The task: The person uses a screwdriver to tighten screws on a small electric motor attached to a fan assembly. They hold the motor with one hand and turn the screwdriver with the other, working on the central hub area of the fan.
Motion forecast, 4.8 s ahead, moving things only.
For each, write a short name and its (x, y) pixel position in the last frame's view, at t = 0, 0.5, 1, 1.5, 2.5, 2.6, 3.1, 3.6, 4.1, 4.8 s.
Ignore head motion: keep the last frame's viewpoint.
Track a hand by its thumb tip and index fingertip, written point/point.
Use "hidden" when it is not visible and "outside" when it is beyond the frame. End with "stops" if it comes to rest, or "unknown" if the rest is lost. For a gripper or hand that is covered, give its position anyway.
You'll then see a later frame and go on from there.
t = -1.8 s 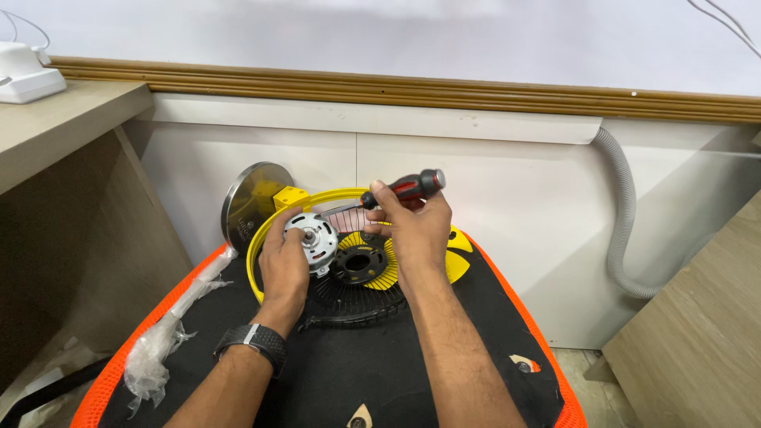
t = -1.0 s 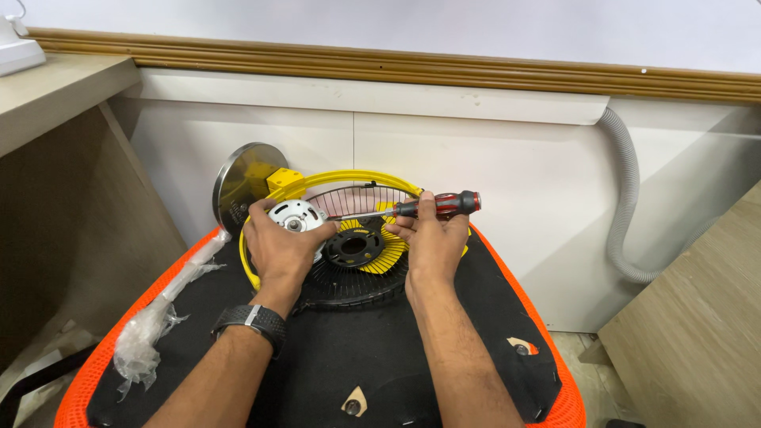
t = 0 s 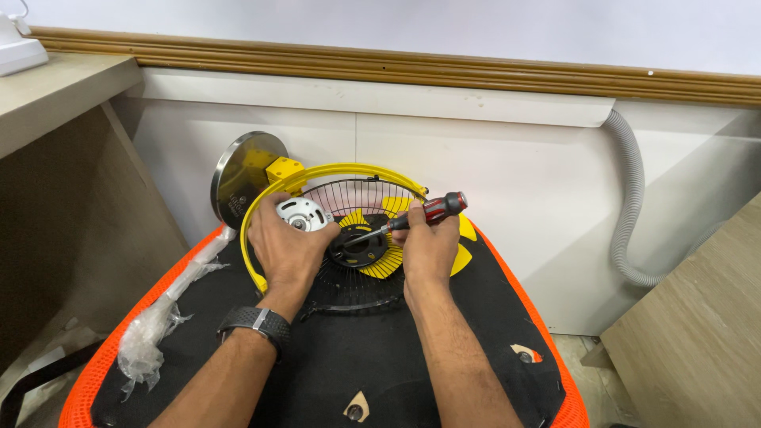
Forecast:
red and black screwdriver: (408, 220) (402, 218) (404, 217) (419, 215) (394, 213) (391, 217) (391, 219) (413, 211) (407, 209) (389, 209)
small silver electric motor: (302, 219) (295, 209) (291, 196) (316, 225) (307, 235) (307, 235) (311, 238) stops
left hand: (332, 228)/(281, 199) (319, 208)/(276, 190) (312, 180)/(268, 169) (303, 196)/(296, 209) (299, 208)/(291, 210) (292, 197)/(296, 202) (309, 210)/(297, 211) (304, 212)/(300, 214) stops
right hand: (417, 203)/(420, 212) (403, 207)/(410, 211) (405, 207)/(412, 208) (434, 197)/(436, 205) (393, 208)/(411, 206) (392, 206)/(407, 203) (398, 202)/(403, 205) (446, 196)/(440, 207) (429, 195)/(431, 207) (410, 198)/(406, 203)

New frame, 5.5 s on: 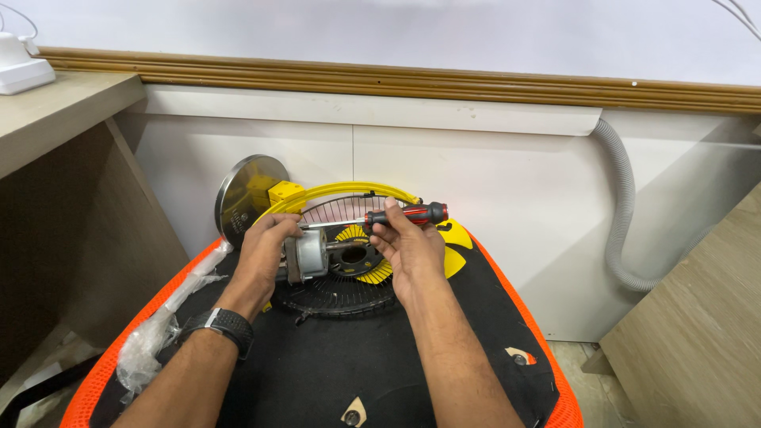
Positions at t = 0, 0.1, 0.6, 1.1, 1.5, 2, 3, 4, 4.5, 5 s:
left hand: (296, 231)/(301, 224) (296, 230)/(301, 222) (296, 225)/(300, 224) (294, 217)/(298, 227) (297, 219)/(295, 227) (300, 217)/(293, 220) stops

